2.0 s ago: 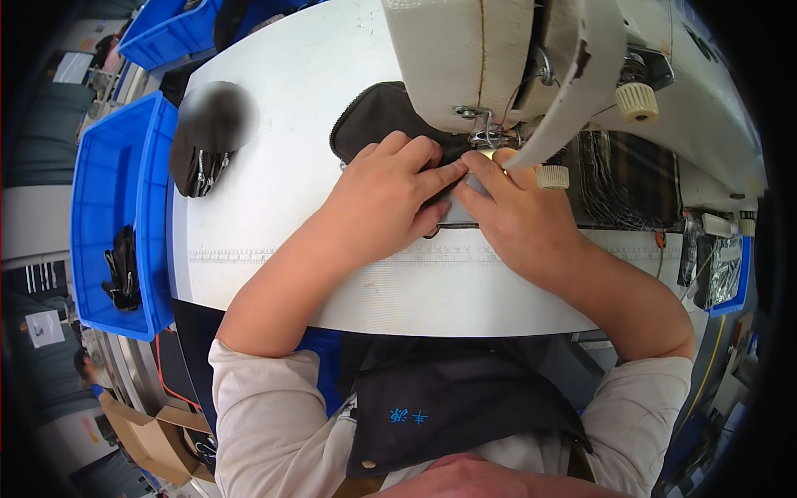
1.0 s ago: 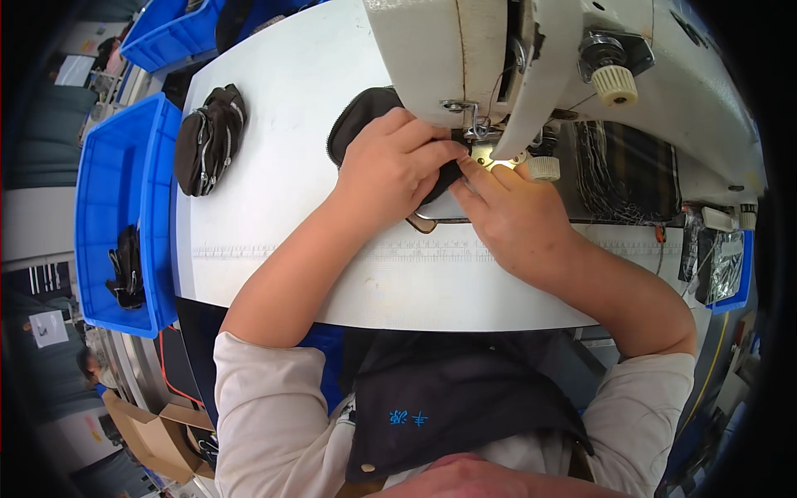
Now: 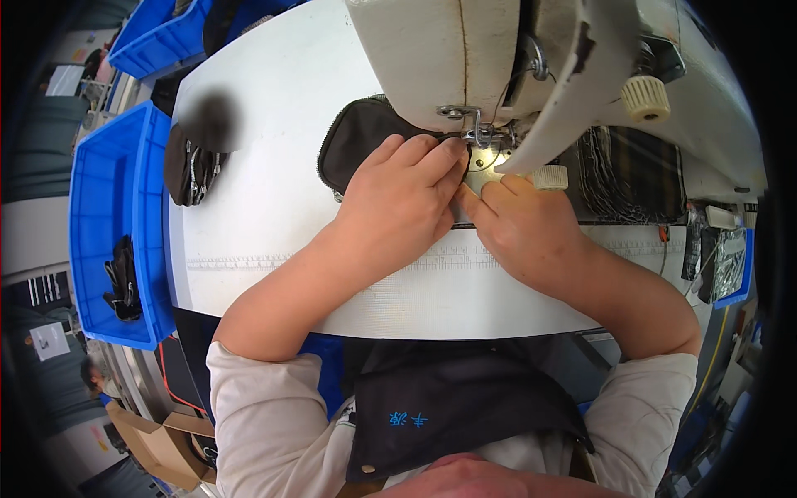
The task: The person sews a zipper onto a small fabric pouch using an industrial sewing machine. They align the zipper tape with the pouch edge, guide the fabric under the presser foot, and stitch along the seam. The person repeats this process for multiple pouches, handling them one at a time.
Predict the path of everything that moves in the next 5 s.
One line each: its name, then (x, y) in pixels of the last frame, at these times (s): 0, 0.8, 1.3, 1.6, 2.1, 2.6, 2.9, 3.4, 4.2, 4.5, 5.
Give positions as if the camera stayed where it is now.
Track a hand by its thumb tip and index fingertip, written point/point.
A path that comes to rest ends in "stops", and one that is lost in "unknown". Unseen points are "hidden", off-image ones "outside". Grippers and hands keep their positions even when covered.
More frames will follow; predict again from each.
left hand: (442, 200)/(457, 158) (441, 197)/(458, 167) (443, 197)/(459, 164) (437, 207)/(454, 159) (432, 202)/(464, 147) (435, 213)/(458, 182) (427, 214)/(459, 183) (444, 204)/(460, 183) (446, 188)/(462, 159) (443, 188)/(451, 160) (449, 164)/(430, 152)
right hand: (487, 222)/(471, 197) (495, 215)/(475, 183) (498, 209)/(481, 185) (494, 213)/(476, 186) (474, 237)/(455, 206) (474, 255)/(460, 223) (474, 257)/(459, 225) (474, 258)/(461, 225) (475, 221)/(469, 199) (476, 214)/(468, 194) (466, 174)/(476, 162)

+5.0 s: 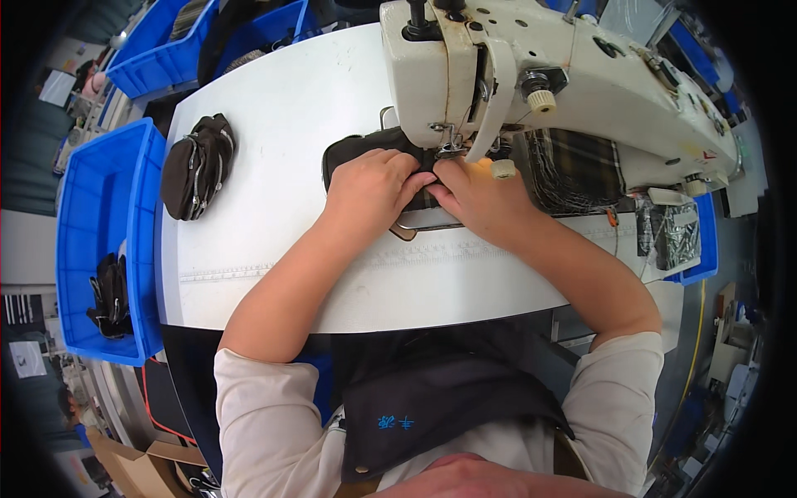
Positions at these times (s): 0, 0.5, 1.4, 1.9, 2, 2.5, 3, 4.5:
left hand: (424, 181)/(408, 172) (409, 176)/(420, 150) (423, 176)/(426, 160) (421, 176)/(429, 162) (422, 174)/(429, 163) (417, 190)/(426, 182) (408, 192)/(428, 182) (417, 182)/(424, 171)
right hand: (438, 189)/(446, 177) (443, 176)/(446, 171) (443, 178)/(445, 173) (449, 179)/(450, 176) (448, 180)/(450, 179) (459, 225)/(449, 211) (457, 231)/(444, 209) (456, 222)/(430, 195)

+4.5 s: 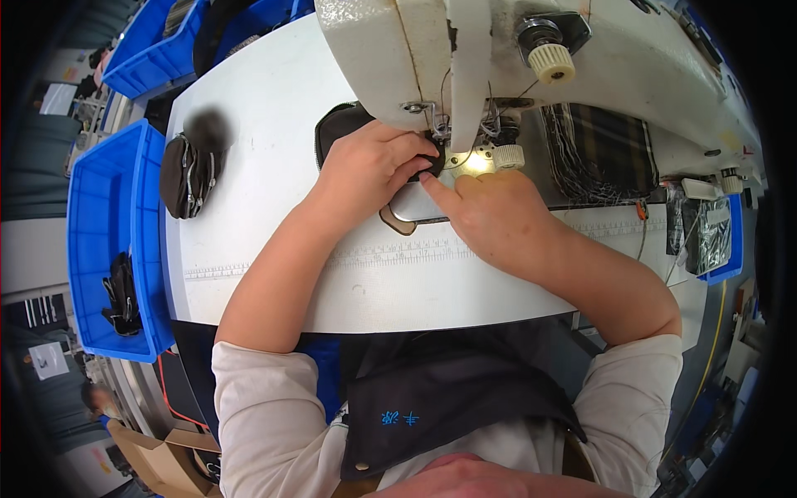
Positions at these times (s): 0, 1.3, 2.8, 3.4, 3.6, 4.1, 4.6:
right hand: (465, 210)/(435, 180) (459, 198)/(433, 168) (456, 199)/(431, 174) (462, 188)/(444, 160) (462, 188)/(443, 159) (466, 190)/(444, 159) (472, 183)/(446, 151)

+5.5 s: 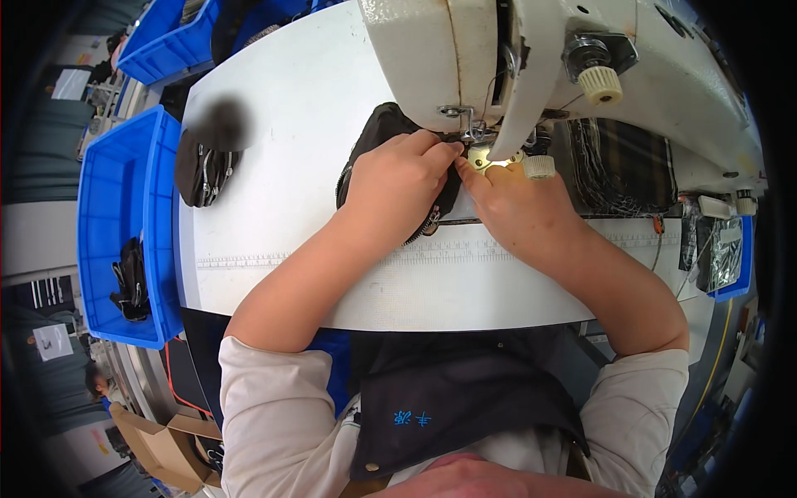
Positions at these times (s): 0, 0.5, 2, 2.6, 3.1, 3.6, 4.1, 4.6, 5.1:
black fabric pouch with zipper: (398, 172) (405, 177) (401, 169) (399, 166) (404, 177) (412, 185) (408, 178) (412, 180) (415, 186)
left hand: (442, 166)/(453, 150) (431, 171)/(444, 150) (438, 193)/(450, 165) (440, 203)/(458, 168) (444, 182)/(452, 154) (450, 179)/(454, 152) (442, 228)/(454, 168) (434, 209)/(456, 178) (439, 219)/(462, 184)
right hand: (489, 189)/(466, 158) (490, 198)/(469, 166) (488, 212)/(464, 186) (491, 205)/(473, 178) (495, 205)/(477, 181) (501, 199)/(483, 180) (498, 210)/(477, 186) (465, 250)/(454, 220) (475, 253)/(466, 223)

